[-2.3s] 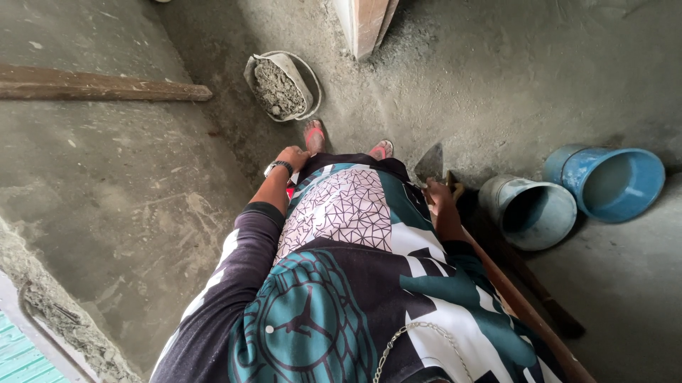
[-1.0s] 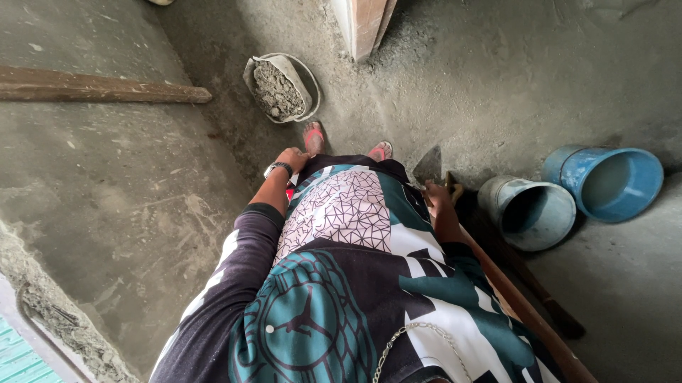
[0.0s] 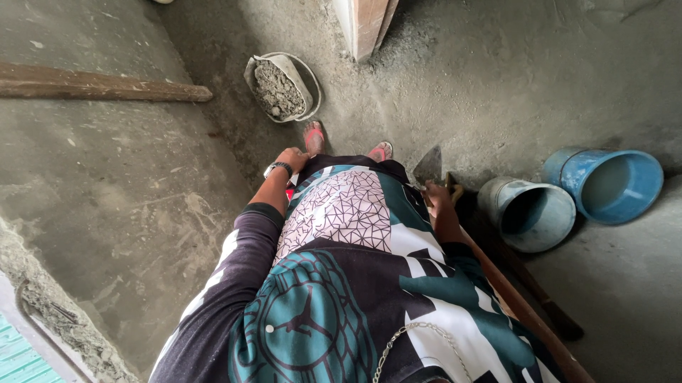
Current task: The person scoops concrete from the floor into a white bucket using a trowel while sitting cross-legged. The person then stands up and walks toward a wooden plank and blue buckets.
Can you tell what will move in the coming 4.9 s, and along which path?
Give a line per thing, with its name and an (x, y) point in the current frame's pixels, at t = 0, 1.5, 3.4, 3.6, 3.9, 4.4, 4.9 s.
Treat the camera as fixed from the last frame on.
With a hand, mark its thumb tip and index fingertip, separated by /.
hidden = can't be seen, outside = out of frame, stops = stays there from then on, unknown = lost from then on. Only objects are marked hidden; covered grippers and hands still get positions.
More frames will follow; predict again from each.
metal trowel with wooden handle: (428, 168) (428, 170) (399, 103) (353, 113) (288, 133) (293, 164) (357, 131)
left hand: (311, 154)/(304, 160) (311, 154)/(304, 160) (404, 138)/(399, 143) (353, 134)/(351, 139) (291, 164)/(288, 165) (306, 178)/(298, 177) (360, 150)/(352, 145)
right hand: (426, 178)/(423, 188) (421, 177)/(425, 187) (400, 143)/(398, 145) (405, 148)/(400, 145) (443, 171)/(442, 172) (468, 154)/(471, 158) (398, 103)/(401, 102)

